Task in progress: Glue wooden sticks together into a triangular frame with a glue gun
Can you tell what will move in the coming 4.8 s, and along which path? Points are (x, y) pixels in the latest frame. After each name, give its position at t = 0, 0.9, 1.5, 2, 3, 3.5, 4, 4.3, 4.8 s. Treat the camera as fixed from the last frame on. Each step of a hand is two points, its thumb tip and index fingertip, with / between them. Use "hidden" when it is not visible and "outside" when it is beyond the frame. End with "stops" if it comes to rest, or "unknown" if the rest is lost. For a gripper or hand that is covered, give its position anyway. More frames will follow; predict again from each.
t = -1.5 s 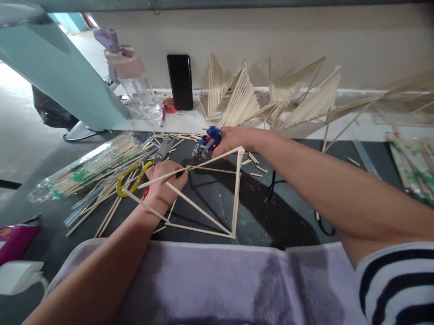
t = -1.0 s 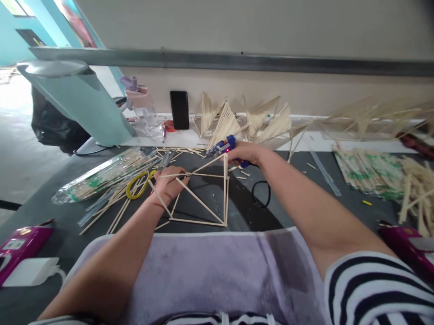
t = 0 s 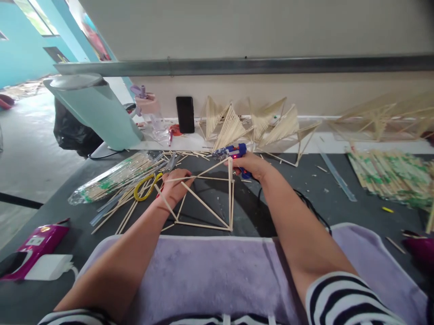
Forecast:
blue hot glue gun: (235, 152) (229, 158) (230, 158) (219, 155) (214, 161) (214, 162) (216, 162) stops
right hand: (226, 165)/(229, 165) (218, 172)/(221, 167) (220, 173)/(223, 170) (215, 170)/(220, 168) (218, 175)/(219, 173) (220, 174)/(220, 173) (223, 174)/(224, 173) stops

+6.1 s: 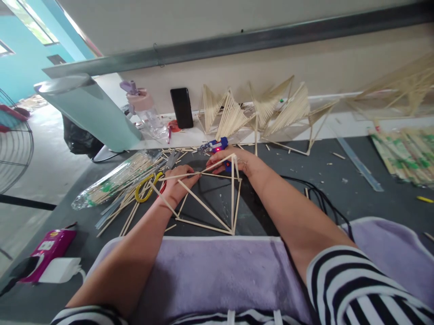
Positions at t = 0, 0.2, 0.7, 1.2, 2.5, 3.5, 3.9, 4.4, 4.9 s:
blue hot glue gun: (218, 145) (217, 145) (221, 143) (226, 138) (225, 144) (224, 145) (227, 138) (295, 123) (320, 205)
triangular wooden stick frame: (205, 196) (204, 195) (205, 196) (206, 195) (211, 198) (210, 197) (207, 197) (206, 183) (215, 181)
left hand: (199, 174)/(194, 175) (198, 174)/(194, 175) (200, 173)/(194, 175) (186, 168)/(184, 169) (199, 169)/(202, 169) (202, 176)/(204, 175) (199, 177)/(203, 178) (189, 170)/(191, 171) (192, 178)/(195, 175)
right hand: (209, 162)/(209, 161) (210, 162)/(209, 161) (213, 159)/(213, 160) (219, 153)/(222, 152) (221, 158)/(224, 157) (218, 160)/(224, 160) (218, 152)/(222, 152) (268, 137)/(271, 140) (284, 212)/(285, 210)

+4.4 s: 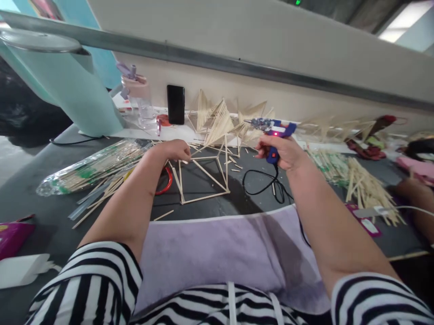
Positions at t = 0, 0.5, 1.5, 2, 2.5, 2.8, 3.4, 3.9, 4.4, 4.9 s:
blue hot glue gun: (277, 130) (290, 180) (307, 210) (248, 220) (261, 198) (245, 203) (240, 208) (238, 210) (241, 211) (251, 201)
triangular wooden stick frame: (201, 174) (210, 172) (222, 183) (222, 176) (224, 176) stops
left hand: (187, 162)/(187, 163) (189, 168)/(192, 166) (205, 189)/(201, 192) (204, 191)/(200, 193) (214, 190)/(210, 196) (215, 190)/(211, 193) (214, 189)/(211, 194) (215, 189)/(210, 195) (215, 190)/(211, 194) (213, 192)/(213, 193)
right hand: (259, 138)/(260, 141) (271, 186)/(269, 187) (286, 211)/(282, 215) (242, 234)/(238, 226) (249, 212)/(247, 204) (239, 213)/(242, 211) (235, 214)/(240, 217) (237, 218)/(242, 220) (242, 218)/(245, 222) (238, 210)/(235, 202)

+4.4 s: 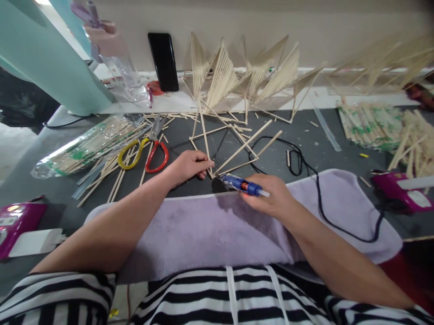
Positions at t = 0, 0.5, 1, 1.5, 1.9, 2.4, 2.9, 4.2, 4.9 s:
blue hot glue gun: (243, 186) (255, 174) (251, 172) (252, 172) (252, 172) (252, 172) (251, 173) (246, 174) (245, 175)
left hand: (214, 164)/(209, 169) (211, 167)/(211, 167) (210, 167)/(208, 170) (213, 167)/(209, 173) (212, 173)/(212, 174) (216, 181)/(214, 174) (217, 180)/(215, 175) (216, 178)/(215, 177) (205, 179)/(214, 169)
right hand: (244, 194)/(248, 197) (238, 185)/(236, 177) (238, 190)/(232, 180) (242, 190)/(242, 186) (244, 189)/(244, 185) (245, 191)/(245, 187) (244, 191)/(244, 187) (242, 192)/(241, 188) (241, 193)/(239, 190)

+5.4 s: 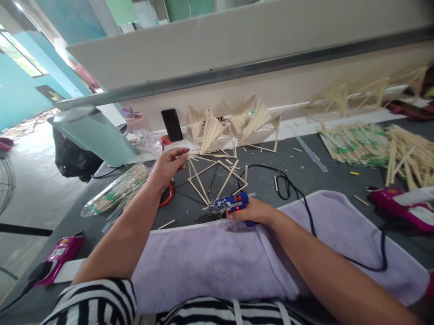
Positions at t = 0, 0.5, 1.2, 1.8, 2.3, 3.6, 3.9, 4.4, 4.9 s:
blue hot glue gun: (233, 203) (233, 202) (247, 197) (246, 198) (238, 201) (297, 171) (284, 169) (262, 155) (256, 148)
left hand: (190, 155)/(190, 151) (192, 154)/(192, 155) (188, 179)/(185, 181) (207, 204)/(208, 195) (209, 210)/(212, 206) (199, 192)/(194, 193) (220, 174)/(223, 164) (225, 163)/(231, 163) (225, 165)/(231, 161)
right hand: (231, 219)/(231, 217) (232, 219)/(232, 217) (237, 215)/(236, 209) (237, 216)/(237, 212) (234, 219)/(235, 216) (283, 181)/(276, 181) (267, 174)/(265, 175) (244, 164)/(242, 160) (242, 163)/(237, 157)

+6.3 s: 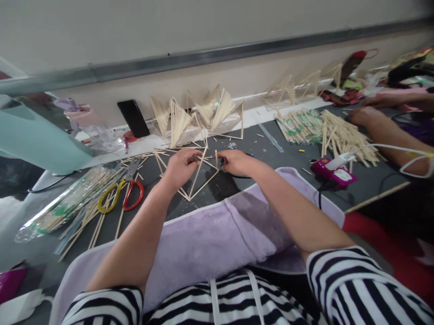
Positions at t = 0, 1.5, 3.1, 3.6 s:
blue hot glue gun: (231, 152) (238, 156) stops
triangular wooden stick frame: (193, 172) (183, 176) (182, 170) (184, 170)
left hand: (199, 161)/(203, 155) (164, 204)/(168, 196) (189, 158)/(192, 156) (187, 155)/(189, 146)
right hand: (225, 165)/(214, 158) (217, 178)/(207, 174) (187, 159)/(188, 164) (185, 151)/(183, 154)

